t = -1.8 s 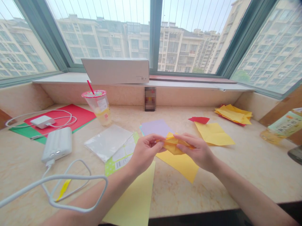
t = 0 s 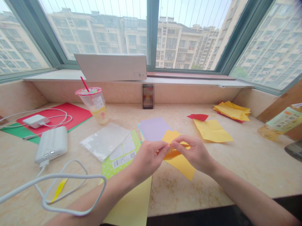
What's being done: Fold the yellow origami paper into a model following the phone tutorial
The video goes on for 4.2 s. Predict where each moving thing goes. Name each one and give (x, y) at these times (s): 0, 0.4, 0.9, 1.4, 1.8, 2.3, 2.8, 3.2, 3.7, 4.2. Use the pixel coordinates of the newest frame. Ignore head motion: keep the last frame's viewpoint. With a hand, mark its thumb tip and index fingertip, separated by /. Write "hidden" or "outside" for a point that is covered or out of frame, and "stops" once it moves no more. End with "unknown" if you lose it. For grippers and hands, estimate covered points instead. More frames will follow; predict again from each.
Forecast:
folded yellow origami model: (174, 150) (173, 150) (173, 147) (173, 140) (176, 146) (175, 148) (174, 141) (177, 142) (172, 138) (171, 135)
left hand: (170, 147)/(170, 158) (171, 146)/(173, 154) (170, 145)/(169, 154) (169, 141)/(168, 143) (180, 154)/(175, 153) (182, 156)/(181, 159) (177, 150)/(173, 156) (178, 150)/(173, 158) (170, 141)/(175, 151) (172, 142)/(177, 144)
right hand: (172, 143)/(171, 148) (173, 142)/(171, 146) (176, 140)/(174, 141) (183, 130)/(176, 127) (174, 138)/(171, 135) (174, 137)/(173, 144) (180, 131)/(175, 138) (188, 127)/(180, 134) (178, 136)/(170, 140) (175, 143)/(167, 142)

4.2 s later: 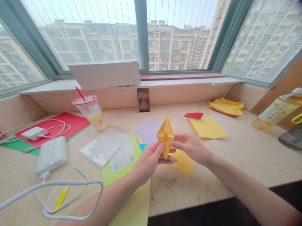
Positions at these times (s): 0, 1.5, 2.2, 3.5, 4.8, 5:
folded yellow origami model: (166, 136) (169, 137) (169, 138) (161, 142) stops
left hand: (167, 142)/(173, 144) (165, 143)/(168, 150) (163, 146)/(162, 144) (154, 136)/(151, 140) (152, 141)/(152, 144) (151, 142)/(150, 146)
right hand: (169, 143)/(163, 143) (168, 141)/(166, 139) (169, 139)/(166, 141) (162, 147)/(161, 147) stops

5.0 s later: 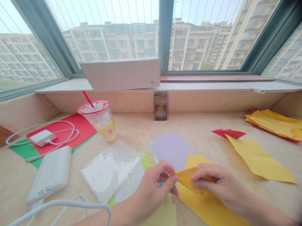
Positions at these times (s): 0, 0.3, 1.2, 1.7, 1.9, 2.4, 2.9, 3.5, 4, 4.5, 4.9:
folded yellow origami model: (191, 179) (192, 178) (191, 180) (190, 179) (191, 179) (190, 178) (191, 183) (190, 169) (191, 171) (190, 171) (193, 177)
left hand: (179, 177)/(175, 180) (179, 173)/(175, 175) (180, 175)/(179, 175) (179, 178)/(176, 166) (177, 175)/(175, 171) (176, 171)/(175, 172) (182, 177)/(183, 189) (171, 164)/(177, 178) (173, 165)/(178, 180) (173, 165)/(177, 180) (172, 167)/(177, 183)
right hand: (193, 183)/(191, 185) (193, 182)/(192, 185) (194, 184)/(192, 187) (191, 184)/(187, 184) (193, 183)/(190, 184) (193, 181)/(188, 180) (199, 190)/(191, 187) (162, 124)/(163, 126) (163, 123)/(163, 125) stops

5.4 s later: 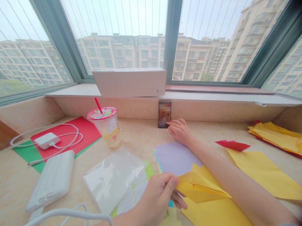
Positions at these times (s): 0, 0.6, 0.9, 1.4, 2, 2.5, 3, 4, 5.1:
folded yellow origami model: (199, 188) (195, 193) (196, 194) (195, 202) (193, 201) (192, 201) (186, 176) outside (193, 201)
left hand: (180, 177)/(183, 194) (186, 189)/(185, 194) (192, 200)/(189, 201) (187, 187)/(185, 195) (194, 198)/(192, 190) (189, 188)/(187, 193) (192, 192)/(187, 190) (192, 203)/(178, 217) (187, 190)/(186, 185)
right hand: (169, 128)/(167, 131) (195, 201)/(195, 206) (194, 200)/(196, 203) (197, 207)/(194, 217) (196, 191)/(185, 199) (193, 186)/(186, 198) (192, 187)/(186, 188) (189, 191)/(189, 204) (194, 190)/(185, 188)

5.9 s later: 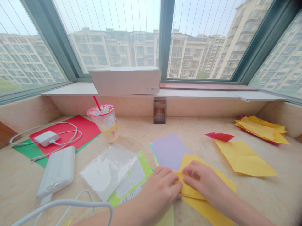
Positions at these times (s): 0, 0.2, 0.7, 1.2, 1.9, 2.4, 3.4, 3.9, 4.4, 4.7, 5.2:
left hand: (183, 194)/(179, 191) (182, 194)/(178, 192) (177, 190)/(179, 195) (178, 184)/(177, 188) (179, 185)/(178, 190) (184, 189)/(183, 193) (185, 195)/(184, 199) (186, 193)/(185, 197) (182, 186)/(180, 194) (181, 188)/(182, 193) (180, 197)/(182, 197)
right hand: (186, 177)/(183, 178) (185, 177)/(183, 179) (184, 174)/(181, 178) (185, 176)/(183, 184) (195, 184)/(184, 182) (190, 195)/(188, 192) (190, 195)/(188, 196) (190, 191)/(188, 193) (187, 183)/(190, 193) (187, 182)/(186, 181) (194, 193)/(185, 188)

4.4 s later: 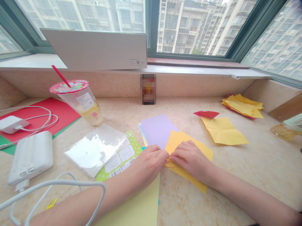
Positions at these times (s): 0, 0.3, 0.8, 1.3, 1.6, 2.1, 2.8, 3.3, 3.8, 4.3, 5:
folded yellow origami model: (171, 161) (171, 160) (172, 160) (170, 156) (169, 159) (170, 157) (173, 159) (175, 151) (174, 150) (172, 157) (171, 158)
left hand: (166, 160)/(165, 166) (166, 161)/(167, 165) (165, 168)/(167, 168) (165, 158)/(165, 164) (165, 155)/(166, 155) (164, 152)/(166, 153) (170, 157)/(167, 159) (167, 153)/(168, 156) (165, 151)/(165, 154) (168, 163)/(164, 165) (169, 159)/(162, 164)
right hand: (171, 157)/(174, 163) (172, 155)/(171, 155) (177, 163)/(169, 161) (176, 156)/(169, 155) (172, 154)/(169, 154) (171, 150)/(170, 152) (170, 154)/(170, 153) (174, 154)/(170, 154) (173, 150)/(170, 152) (176, 164)/(172, 162) (175, 157)/(178, 163)

